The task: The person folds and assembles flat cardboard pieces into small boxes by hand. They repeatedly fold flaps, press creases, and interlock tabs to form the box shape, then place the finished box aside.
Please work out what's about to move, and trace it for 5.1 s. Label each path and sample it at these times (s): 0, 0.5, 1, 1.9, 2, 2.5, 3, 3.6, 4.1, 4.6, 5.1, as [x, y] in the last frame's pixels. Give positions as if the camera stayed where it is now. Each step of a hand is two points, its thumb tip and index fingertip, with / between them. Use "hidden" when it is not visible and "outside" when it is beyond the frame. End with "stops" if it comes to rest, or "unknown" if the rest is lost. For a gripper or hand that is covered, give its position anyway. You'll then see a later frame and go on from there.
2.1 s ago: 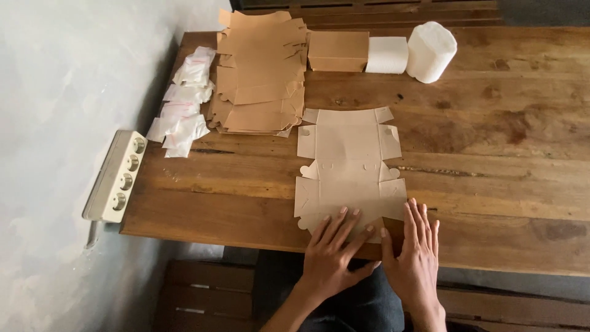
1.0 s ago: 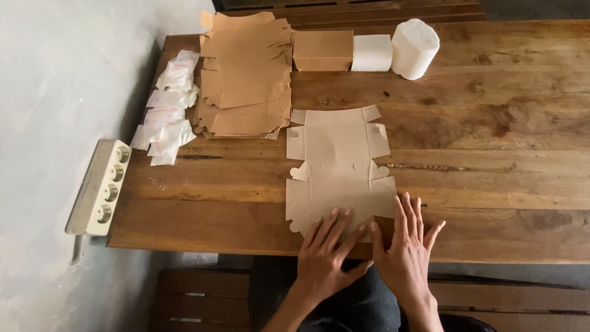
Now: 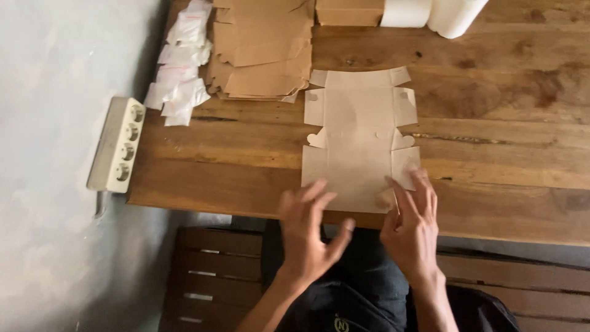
left hand: [349, 221]/[334, 197] [333, 220]/[305, 193] [340, 225]/[324, 192] [327, 185]/[323, 164] [326, 185]/[322, 159] [327, 201]/[323, 158] [326, 187]/[319, 156] [330, 195]/[319, 156] stops
right hand: [398, 208]/[387, 179] [380, 214]/[363, 185] [354, 209]/[349, 208] [345, 209]/[343, 203] [343, 209]/[343, 203] [345, 208]/[343, 202] stops

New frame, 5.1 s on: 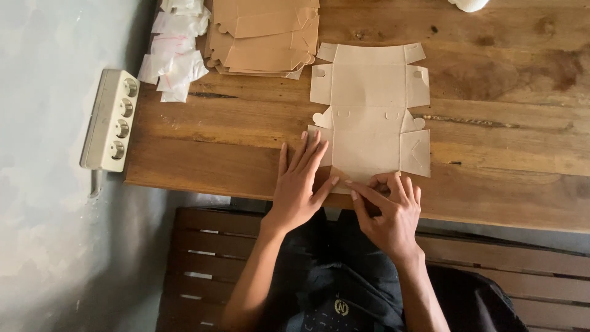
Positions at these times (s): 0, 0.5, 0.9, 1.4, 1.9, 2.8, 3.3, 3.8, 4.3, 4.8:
left hand: [339, 178]/[328, 141] [340, 175]/[325, 138] [342, 170]/[327, 141] [337, 185]/[335, 150] [340, 168]/[333, 152] [332, 164]/[326, 152] [336, 164]/[327, 157] [394, 200]/[371, 153] [404, 202]/[394, 160] [402, 201]/[392, 159]
right hand: [353, 191]/[351, 187] [352, 192]/[352, 188] [353, 191]/[352, 188] [353, 191]/[351, 187] [421, 195]/[395, 161] [409, 167]/[417, 174] [385, 171]/[404, 165] [394, 169]/[400, 163] [404, 167]/[424, 149] [402, 159]/[428, 129]

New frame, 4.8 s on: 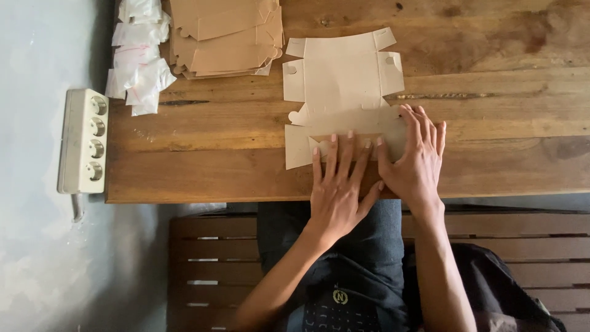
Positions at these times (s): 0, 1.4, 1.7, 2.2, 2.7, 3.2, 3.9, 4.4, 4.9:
left hand: [383, 185]/[369, 145] [384, 186]/[371, 145] [383, 186]/[371, 145] [384, 186]/[371, 146] [384, 185]/[371, 145] [383, 186]/[371, 145] [384, 186]/[371, 145] [375, 190]/[367, 144] [308, 168]/[293, 131]
right hand: [380, 143]/[401, 109] [384, 141]/[405, 107] [381, 156]/[404, 109] [381, 149]/[404, 108] [382, 146]/[404, 107] [379, 157]/[404, 109] [379, 149]/[404, 110] [377, 157]/[377, 123] [366, 168]/[328, 153]

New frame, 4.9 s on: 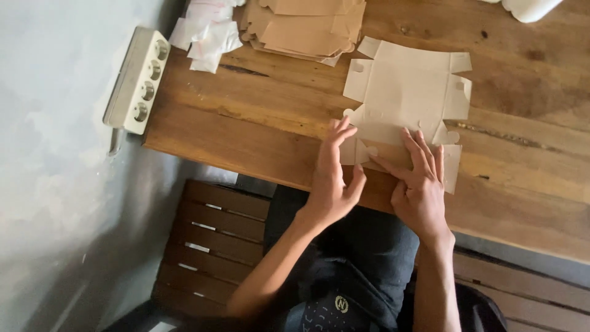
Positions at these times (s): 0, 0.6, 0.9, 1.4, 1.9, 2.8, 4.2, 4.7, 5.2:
left hand: [355, 168]/[355, 128] [358, 142]/[341, 103] [360, 154]/[345, 110] [362, 155]/[347, 110] [361, 143]/[346, 103] [360, 148]/[348, 108] [360, 161]/[349, 111] [382, 150]/[364, 122] [350, 169]/[375, 146]
right hand: [408, 185]/[374, 159] [409, 184]/[372, 157] [410, 184]/[372, 157] [411, 184]/[373, 156] [409, 182]/[373, 157] [408, 183]/[373, 157] [411, 183]/[374, 159] [429, 181]/[428, 147] [445, 179]/[464, 151]

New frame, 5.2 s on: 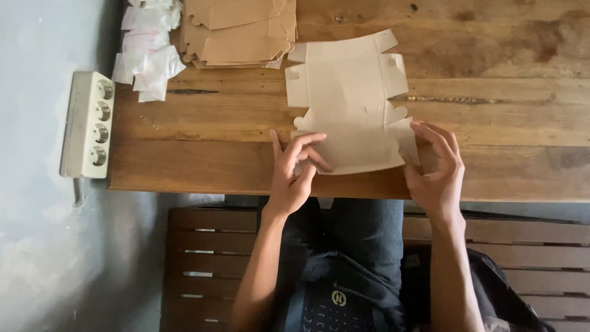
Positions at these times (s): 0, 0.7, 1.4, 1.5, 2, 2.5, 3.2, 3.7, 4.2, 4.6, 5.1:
flat die-cut cardboard box blank: [350, 119] [347, 123] [373, 145] [384, 151] [382, 142] [369, 138] [356, 139] stops
left hand: [311, 167]/[328, 139] [319, 178]/[337, 148] [394, 226]/[392, 184] [405, 236]/[405, 193] [379, 176]/[383, 135] [379, 175]/[381, 136] [343, 144]/[348, 112] [369, 183]/[368, 122] [370, 184]/[367, 122] [374, 182]/[368, 125] [365, 187]/[362, 127]
right hand: [404, 155]/[414, 125] [412, 163]/[411, 149] [460, 128]/[460, 122] [466, 114]/[466, 108] [458, 147]/[466, 120] [411, 125]/[408, 101] [368, 132]/[360, 128] [393, 149]/[412, 120] [385, 136]/[423, 107] [392, 104]/[430, 79] [389, 132]/[420, 99]

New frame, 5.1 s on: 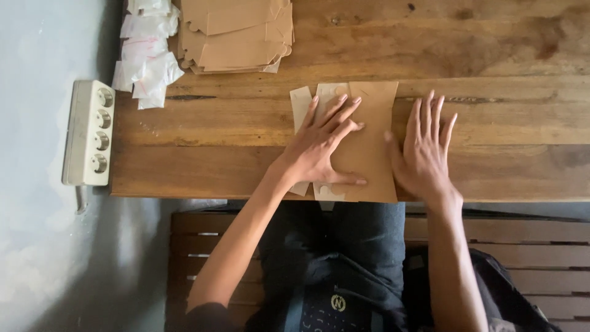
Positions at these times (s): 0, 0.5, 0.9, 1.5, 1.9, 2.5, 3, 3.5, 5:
left hand: [363, 189]/[360, 129] [358, 182]/[355, 123] stops
right hand: [386, 133]/[418, 99] [380, 156]/[415, 121] [381, 106]/[417, 78] [383, 161]/[410, 128] [376, 128]/[408, 98] [379, 130]/[408, 100] [377, 157]/[414, 126] [378, 104]/[412, 77] [375, 135]/[401, 104]

